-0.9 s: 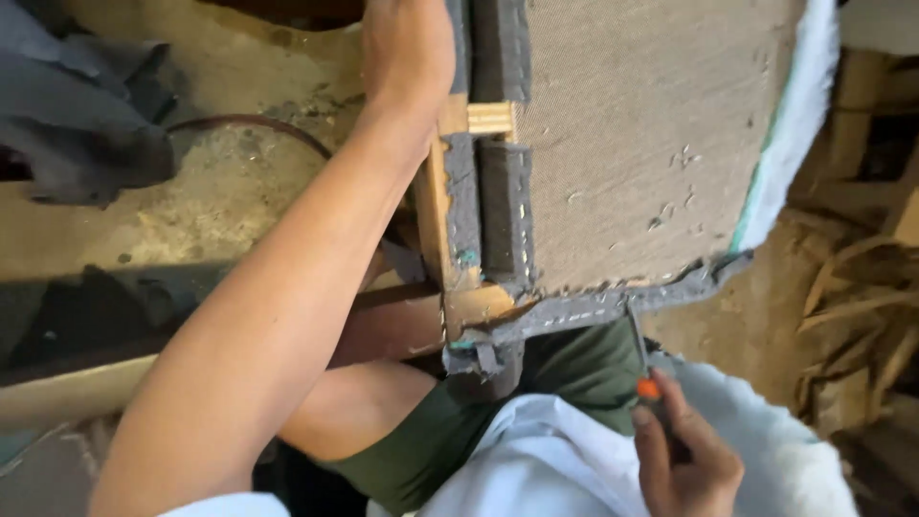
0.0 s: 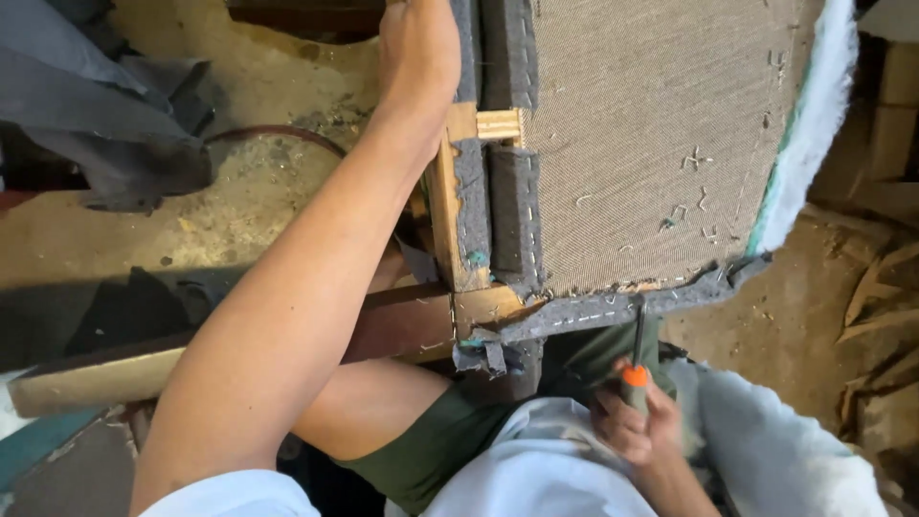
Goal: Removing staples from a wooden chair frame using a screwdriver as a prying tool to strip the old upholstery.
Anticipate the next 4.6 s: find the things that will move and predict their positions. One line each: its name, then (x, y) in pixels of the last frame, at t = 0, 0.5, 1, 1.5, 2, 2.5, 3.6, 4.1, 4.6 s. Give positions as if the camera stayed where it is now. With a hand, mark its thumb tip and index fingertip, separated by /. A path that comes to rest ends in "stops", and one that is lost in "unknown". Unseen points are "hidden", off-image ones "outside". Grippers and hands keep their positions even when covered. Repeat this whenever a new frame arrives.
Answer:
screwdriver with orange and gray handle: (635, 376) (677, 402) (625, 392) (650, 391) (648, 401) (629, 393) (678, 386) (699, 393) (655, 385)
left hand: outside/(449, 16) outside/(445, 32) outside/(449, 24) outside/(437, 33) outside/(436, 41) outside/(433, 40) outside/(424, 47) outside/(434, 58) outside/(448, 60)
right hand: (648, 382)/(620, 371) (693, 425)/(688, 386) (638, 408)/(634, 377) (660, 412)/(663, 384) (668, 422)/(643, 417) (639, 406)/(614, 435) (681, 411)/(695, 387) (725, 428)/(719, 379) (668, 404)/(667, 378)

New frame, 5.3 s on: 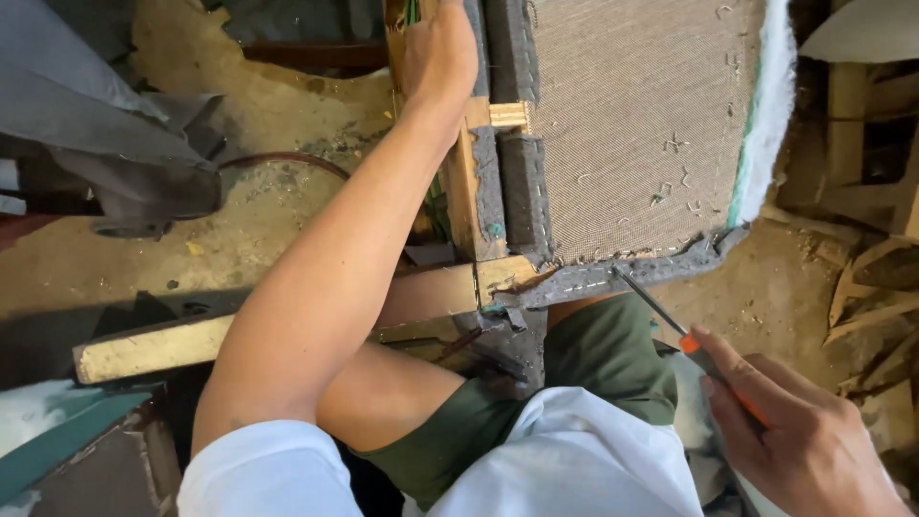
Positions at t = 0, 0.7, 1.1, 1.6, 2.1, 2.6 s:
screwdriver with orange and gray handle: (689, 343) (656, 344) (632, 351) (642, 355) (626, 348) (681, 335)
left hand: outside/(447, 51) outside/(471, 48) outside/(458, 3) outside/(442, 44) outside/(445, 2) outside/(452, 41)
right hand: (716, 386)/(699, 331) (662, 370)/(666, 338) (631, 380)/(639, 341) (663, 370)/(635, 361) (639, 353)/(613, 345) (700, 362)/(692, 317)

